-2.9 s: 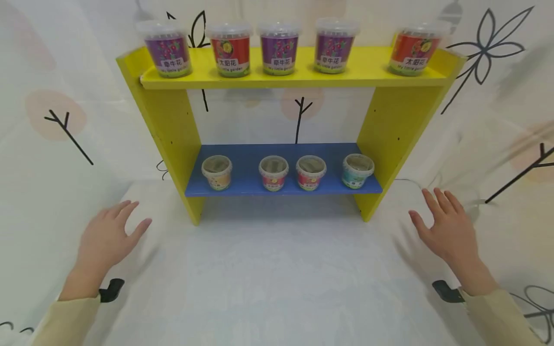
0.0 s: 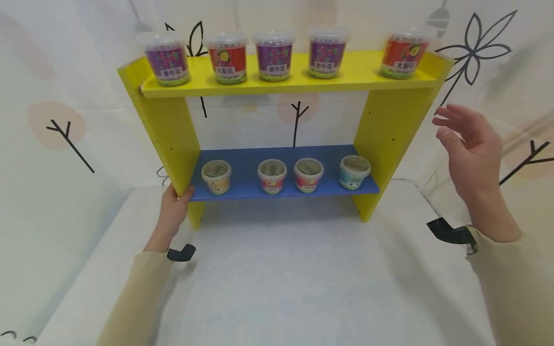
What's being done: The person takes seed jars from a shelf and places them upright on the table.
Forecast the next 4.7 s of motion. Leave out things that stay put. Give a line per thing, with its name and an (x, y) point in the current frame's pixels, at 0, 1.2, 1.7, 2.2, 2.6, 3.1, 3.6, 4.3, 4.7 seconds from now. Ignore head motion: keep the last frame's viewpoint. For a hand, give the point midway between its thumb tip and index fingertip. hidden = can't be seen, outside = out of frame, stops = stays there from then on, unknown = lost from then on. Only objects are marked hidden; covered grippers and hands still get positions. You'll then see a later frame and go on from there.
red-label seed jar: (404, 54) (404, 54) (394, 53) (390, 53) (390, 54) (394, 55) (401, 57) (409, 68) (406, 85)
right hand: (454, 114) (435, 41) (419, 39) (408, 34) (406, 37) (410, 39) (418, 40) (427, 56) (422, 77)

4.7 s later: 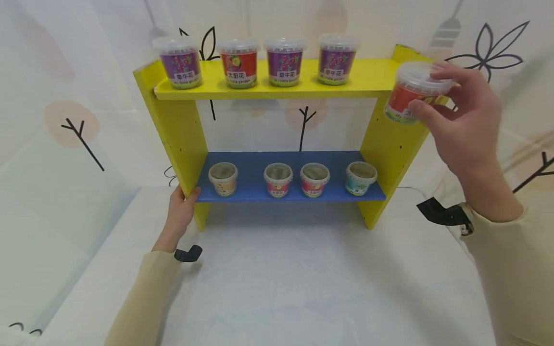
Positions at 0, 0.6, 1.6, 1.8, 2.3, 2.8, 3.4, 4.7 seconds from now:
red-label seed jar: (415, 92) (384, 134) (321, 195) (310, 204) (290, 219) (275, 226) (256, 233) (221, 231)
right hand: (432, 85) (398, 129) (334, 196) (321, 206) (300, 221) (283, 226) (263, 230) (226, 230)

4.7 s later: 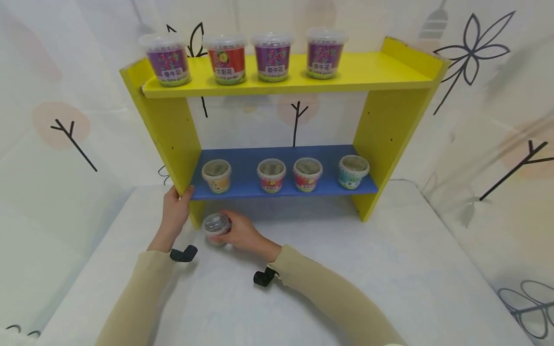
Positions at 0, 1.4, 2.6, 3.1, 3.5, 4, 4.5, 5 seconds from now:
right hand: (221, 227) (229, 216) (275, 144) (300, 106) (336, 56) (353, 28) (342, 42) (343, 42)

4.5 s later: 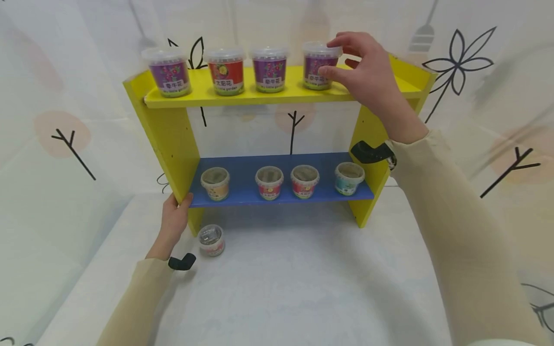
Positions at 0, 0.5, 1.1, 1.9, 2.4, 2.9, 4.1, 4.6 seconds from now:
purple-label seed jar: (320, 65) (323, 67) (328, 68) (327, 81) (310, 110) (292, 145) (254, 212) (248, 225)
right hand: (335, 55) (336, 55) (340, 55) (342, 74) (326, 105) (306, 142) (267, 218) (261, 229)

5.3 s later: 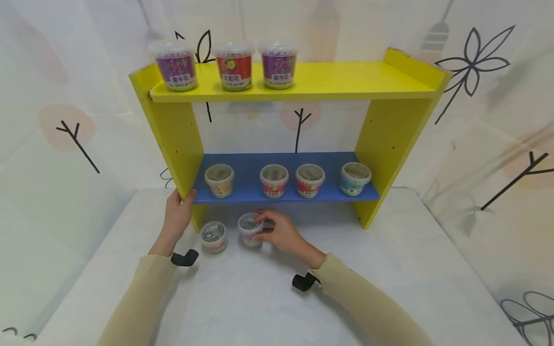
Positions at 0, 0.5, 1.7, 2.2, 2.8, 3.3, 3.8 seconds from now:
right hand: (262, 232) (260, 231) (260, 232) (263, 216) (287, 168) (312, 119) (326, 65)

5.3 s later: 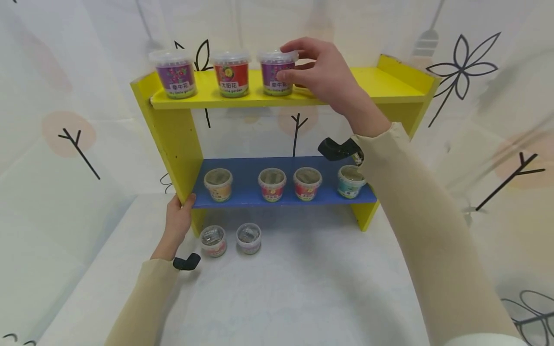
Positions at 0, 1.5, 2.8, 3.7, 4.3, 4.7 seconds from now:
purple-label seed jar: (278, 73) (291, 75) (296, 117) (299, 175) (293, 204) (287, 221)
right hand: (289, 60) (303, 63) (311, 111) (313, 171) (305, 204) (298, 222)

